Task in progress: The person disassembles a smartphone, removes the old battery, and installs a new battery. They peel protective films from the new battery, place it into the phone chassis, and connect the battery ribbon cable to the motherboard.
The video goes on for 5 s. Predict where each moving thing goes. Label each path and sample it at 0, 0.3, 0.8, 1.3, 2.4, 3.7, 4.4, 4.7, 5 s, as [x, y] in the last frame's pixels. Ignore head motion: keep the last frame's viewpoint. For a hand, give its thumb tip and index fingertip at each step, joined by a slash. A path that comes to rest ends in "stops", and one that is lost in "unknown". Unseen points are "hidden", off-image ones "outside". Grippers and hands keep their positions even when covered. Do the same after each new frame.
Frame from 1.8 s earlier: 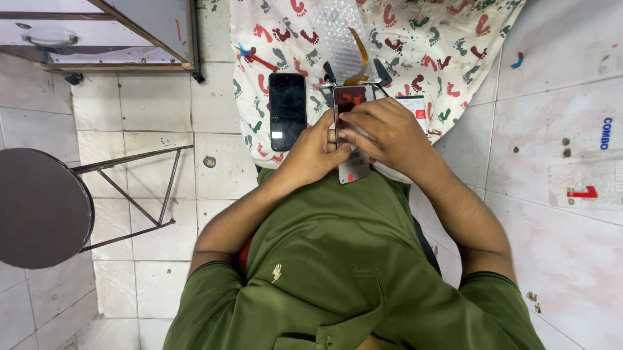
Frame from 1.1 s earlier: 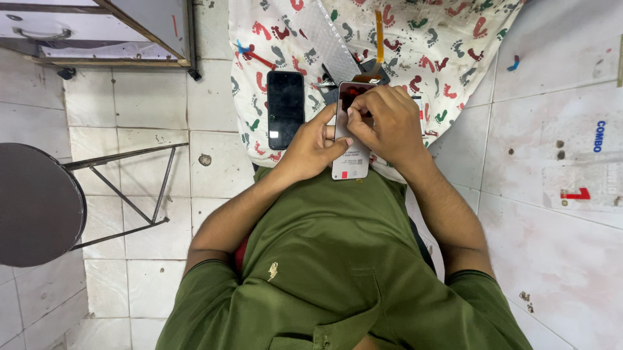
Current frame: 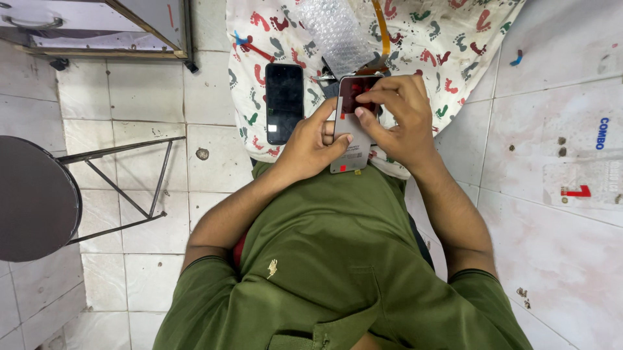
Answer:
red protective film: [356, 92] [365, 96] [368, 99] [368, 97] [369, 101] [359, 90] [391, 69] [446, 97] [449, 108]
left hand: [348, 138]/[350, 100] [348, 141]/[349, 101] [351, 142]/[346, 99] [351, 141]/[348, 98] [352, 142]/[347, 98] [350, 138]/[344, 91] [346, 134]/[340, 89] [342, 131]/[335, 87] [353, 142]/[351, 98]
right hand: [360, 112]/[365, 98] [359, 111]/[394, 87] [354, 112]/[395, 90] [358, 114]/[398, 89] [359, 115]/[401, 92] [355, 107]/[364, 105] [421, 66]/[423, 72] [480, 70]/[501, 43] [368, 119]/[402, 62]

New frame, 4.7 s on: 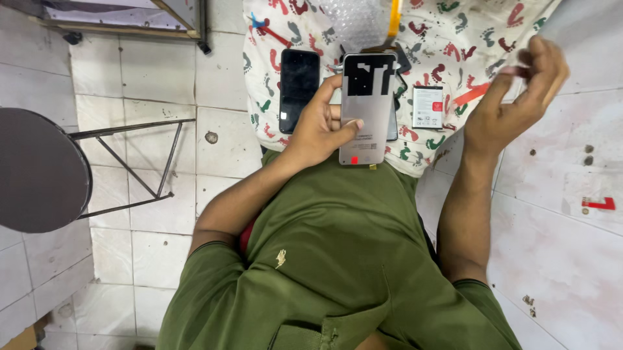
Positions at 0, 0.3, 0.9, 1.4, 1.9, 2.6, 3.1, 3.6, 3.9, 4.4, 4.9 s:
phone display panel with orange ribbon cable: [366, 110] [378, 119] [377, 119] [376, 121] [371, 126] [370, 127] [370, 128] [370, 129] [369, 128] [378, 87] [380, 98]
left hand: [357, 124]/[352, 78] [367, 136]/[368, 91] [366, 136]/[363, 86] [366, 133]/[369, 88] [357, 111]/[366, 99] [354, 116]/[366, 98] [350, 115]/[364, 94] [355, 118]/[366, 98] [346, 118]/[363, 98] [355, 100]/[359, 81] [356, 109]/[361, 92]
right hand: [507, 67]/[534, 39] [384, 114]/[425, 54] [372, 105]/[416, 55] [394, 91]/[415, 44] [387, 102]/[423, 54] [387, 105]/[428, 54] [386, 103]/[428, 54] [382, 102]/[429, 47] [383, 106]/[428, 53] [425, 97]/[417, 84] [382, 110]/[380, 111]

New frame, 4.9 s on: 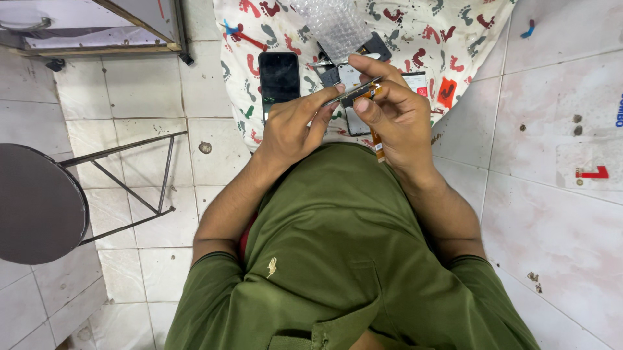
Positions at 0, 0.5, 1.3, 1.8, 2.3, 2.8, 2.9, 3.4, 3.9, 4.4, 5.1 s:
phone display panel with orange ribbon cable: [352, 92] [348, 97] [351, 100] [342, 103] [329, 89] [339, 98] [338, 98] [337, 98] [337, 101] [337, 106] [330, 117]
left hand: [332, 105]/[333, 88] [334, 108]/[332, 93] [336, 114]/[333, 95] [330, 105]/[324, 84] [316, 91]/[303, 70] [332, 106]/[316, 86] [332, 104]/[316, 84] [329, 103]/[315, 81] [330, 105]/[316, 85] [331, 106]/[312, 72] [327, 69]/[327, 83]
right hand: [355, 105]/[354, 106] [354, 104]/[353, 108] [354, 99]/[388, 84] [352, 99]/[382, 81] [341, 116]/[360, 92] [349, 106]/[349, 107] [350, 105]/[348, 107] [352, 97]/[347, 105] [350, 98]/[346, 104] [351, 100]/[347, 107] [341, 111]/[338, 119]

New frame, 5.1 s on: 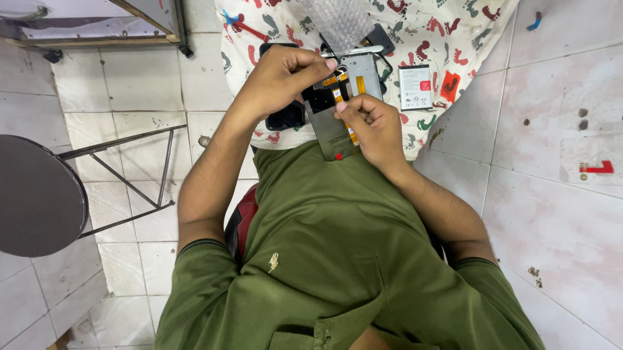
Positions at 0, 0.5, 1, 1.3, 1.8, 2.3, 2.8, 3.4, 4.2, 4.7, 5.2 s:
phone display panel with orange ribbon cable: [331, 113] [332, 114] [332, 115] [332, 115] [333, 116] [334, 118] [334, 117] [332, 99] [454, 65] [394, 88] [407, 91]
open phone chassis with motherboard: [364, 86] [364, 86] [364, 86] [364, 86] [364, 86] [364, 86] [364, 86] [364, 86] [364, 86] [342, 105] [341, 118]
left hand: [328, 64]/[328, 78] [335, 74]/[333, 78] [336, 78]/[335, 76] [337, 79]/[336, 76] [336, 83]/[336, 80] [336, 85]/[339, 80] [336, 81]/[337, 77] [311, 56]/[321, 52] [363, 68]/[338, 44] [352, 46]/[343, 54] [362, 82]/[374, 48]
right hand: [342, 107]/[340, 115] [341, 105]/[340, 116] [342, 103]/[344, 113] [339, 102]/[346, 116] [341, 103]/[349, 120] [341, 97]/[366, 74] [340, 103]/[362, 73] [380, 110]/[366, 72] [427, 93]/[463, 34] [402, 102]/[377, 73] [426, 108]/[380, 73]

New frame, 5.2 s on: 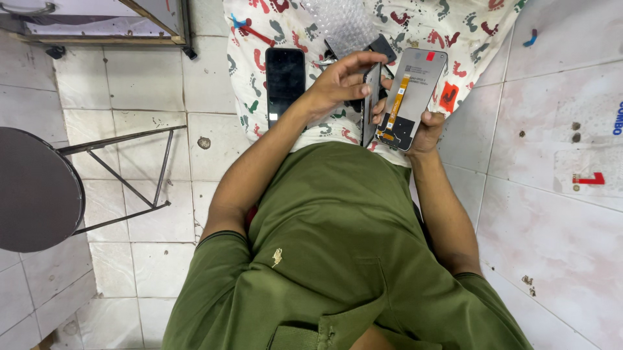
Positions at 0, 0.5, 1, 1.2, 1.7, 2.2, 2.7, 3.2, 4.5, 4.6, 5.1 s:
phone display panel with orange ribbon cable: [410, 99] [370, 101] [364, 106] [365, 104] [351, 101] [345, 102] [344, 109] [344, 102] [350, 120] [348, 120] hidden
open phone chassis with motherboard: [371, 103] hidden hidden hidden [283, 76] hidden hidden hidden hidden hidden hidden
left hand: [367, 89]/[379, 58] [308, 68]/[314, 2] [319, 87]/[313, 13] [336, 97]/[332, 29] [345, 107]/[336, 39] [340, 109]/[321, 24] [337, 125]/[323, 71] [306, 86]/[306, 60] [288, 123]/[290, 106] [290, 116]/[292, 101] [230, 66]/[323, 30]
right hand: [428, 116]/[384, 82] [371, 142]/[378, 77] [370, 149]/[372, 85] [365, 146]/[371, 80] [352, 142]/[356, 77] [346, 147]/[347, 86] [339, 157]/[345, 98] [346, 123]/[353, 109] [397, 136]/[410, 121] [387, 142]/[407, 129] [338, 136]/[331, 134]

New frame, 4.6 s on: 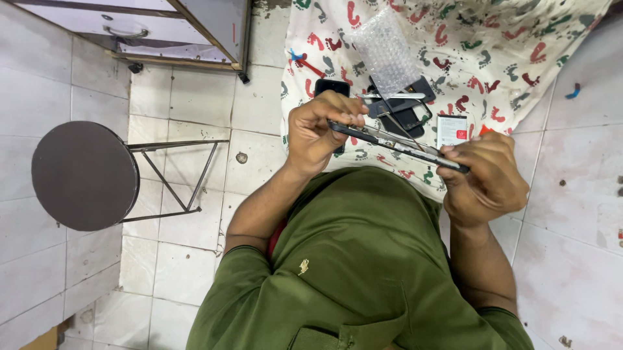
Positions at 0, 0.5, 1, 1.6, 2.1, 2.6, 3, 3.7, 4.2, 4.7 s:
open phone chassis with motherboard: [398, 147] [361, 104] [362, 118] [370, 117] [373, 119] [373, 121] [381, 121] [360, 106] [362, 111] [370, 119]
left hand: [345, 132]/[348, 120] [296, 85]/[382, 63] [309, 124]/[382, 89] [322, 119]/[389, 92] [329, 126]/[390, 95] [333, 126]/[391, 98] [341, 128]/[397, 105] [308, 78]/[384, 71] [311, 95]/[384, 86] [329, 121]/[374, 104]
right hand: [432, 165]/[452, 156] [382, 157]/[376, 154] [359, 149]/[374, 139] [361, 142]/[371, 127] [363, 142]/[372, 127] [363, 141]/[368, 130] [370, 141]/[373, 137] [377, 143]/[409, 94] [372, 143]/[399, 96] [375, 140]/[399, 97]

